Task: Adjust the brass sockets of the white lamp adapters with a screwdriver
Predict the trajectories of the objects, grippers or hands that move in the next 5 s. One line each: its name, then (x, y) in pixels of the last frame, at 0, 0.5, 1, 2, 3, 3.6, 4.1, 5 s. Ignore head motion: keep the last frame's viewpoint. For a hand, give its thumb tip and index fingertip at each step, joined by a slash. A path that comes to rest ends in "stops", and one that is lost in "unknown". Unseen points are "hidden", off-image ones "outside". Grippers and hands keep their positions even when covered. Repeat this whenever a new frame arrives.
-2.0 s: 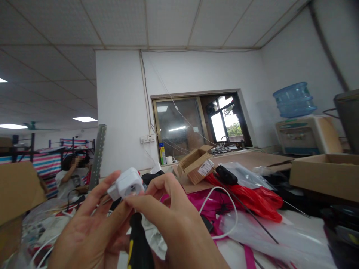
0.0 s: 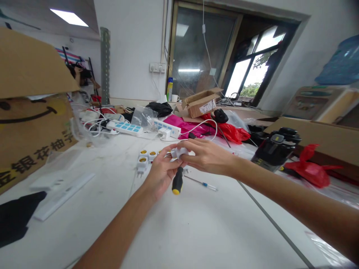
white lamp adapter with red switch: (179, 152) (175, 153) (170, 149) (173, 153) (179, 156) (177, 157) (175, 156) (174, 155)
black and yellow screwdriver: (178, 178) (179, 178) (174, 174) (183, 177) (193, 178) (190, 182) stops
left hand: (186, 158)/(178, 145) (182, 160)/(173, 144) (175, 157)/(167, 144) (178, 152)/(170, 150) (176, 151)/(177, 154) (173, 152)/(174, 155) (170, 151)/(173, 153) (168, 151)/(170, 153)
right hand: (183, 160)/(183, 160) (180, 161)/(179, 158) (180, 162)/(173, 157) (179, 175)/(177, 170) (185, 173)/(182, 167) (183, 176)/(179, 169) stops

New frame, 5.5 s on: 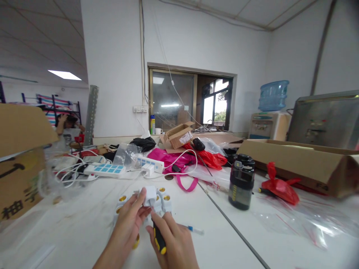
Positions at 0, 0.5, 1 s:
black and yellow screwdriver: (158, 237) (158, 230) (167, 222)
right hand: (153, 230)/(150, 215) (151, 227)/(149, 213) (155, 215)/(155, 212)

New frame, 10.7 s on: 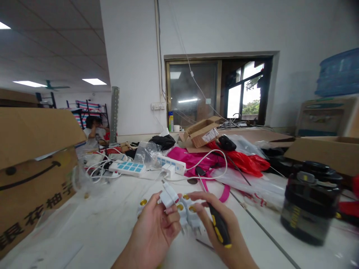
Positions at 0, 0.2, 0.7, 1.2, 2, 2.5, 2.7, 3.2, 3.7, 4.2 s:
white lamp adapter with red switch: (169, 195) (175, 208) (182, 223) (182, 238) (179, 261) (177, 263) (178, 254) (181, 256) (185, 262) (185, 262)
black and yellow screwdriver: (218, 223) (201, 239) (204, 240) (209, 248) outside outside (192, 267) (196, 255) (203, 241) (218, 235)
left hand: (164, 193)/(175, 197) (169, 203)/(179, 207) (179, 202)/(180, 236) (154, 191)/(156, 199) (160, 231)/(154, 237) (163, 243)/(158, 246) (162, 232)/(159, 241) (147, 218)/(153, 216) (146, 231)/(151, 207) (138, 213)/(145, 205)
right hand: (195, 201)/(191, 199) (177, 234)/(176, 209) (183, 237)/(179, 212) (181, 248)/(181, 227) outside/(174, 256) outside/(169, 256) outside/(171, 249) (186, 268)/(178, 242) (187, 235)/(185, 228) (200, 217)/(199, 208)

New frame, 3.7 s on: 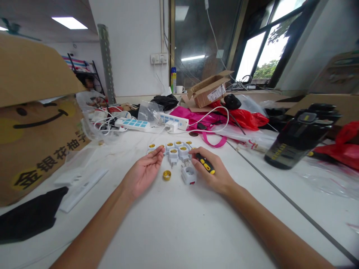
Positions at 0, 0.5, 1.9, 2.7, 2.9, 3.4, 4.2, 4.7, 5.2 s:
white lamp adapter with red switch: (189, 175) (189, 175) (180, 167) (187, 168) (188, 169) (192, 169) stops
black and yellow screwdriver: (204, 163) (218, 157) (190, 172) (196, 172) (190, 182) (177, 193) (210, 150) (206, 155) (205, 155)
brass socket ring: (167, 175) (167, 175) (167, 175) (167, 175) (167, 175) (163, 188) (199, 145) (195, 149) (195, 149)
left hand: (157, 161)/(160, 147) (150, 151)/(154, 147) (177, 168)/(175, 172) (166, 149)/(164, 160) (157, 143)/(154, 156) (152, 142)/(150, 146) (167, 194)/(166, 198) (166, 204)/(161, 201) (161, 189)/(155, 197)
right hand: (192, 160)/(190, 157) (204, 147)/(203, 143) (178, 170)/(177, 167) (181, 167)/(182, 162) (171, 190)/(172, 176) (168, 192)/(160, 191) (197, 146)/(203, 148) (193, 151)/(198, 152) (192, 152)/(197, 152)

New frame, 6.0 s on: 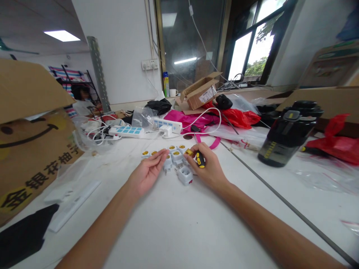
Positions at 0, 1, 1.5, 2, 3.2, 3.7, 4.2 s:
white lamp adapter with red switch: (185, 175) (185, 175) (185, 175) (185, 175) (183, 177) (177, 177) (177, 178)
black and yellow screwdriver: (200, 158) (200, 157) (200, 157) (204, 155) (204, 156) (191, 182) (192, 176)
brass socket ring: (189, 152) (189, 151) (188, 148) (191, 144) (191, 144) (176, 171) (177, 172)
left hand: (159, 159)/(162, 149) (171, 162)/(171, 166) (172, 164)/(173, 166) (190, 181)/(182, 172) (180, 185)/(182, 173) (178, 182)/(173, 166) (178, 187)/(180, 174)
right hand: (186, 154)/(191, 155) (186, 154)/(192, 154) (187, 152)/(192, 156) (191, 149)/(194, 153) (193, 148)/(193, 152) (183, 177)/(178, 179) (183, 174)/(177, 175)

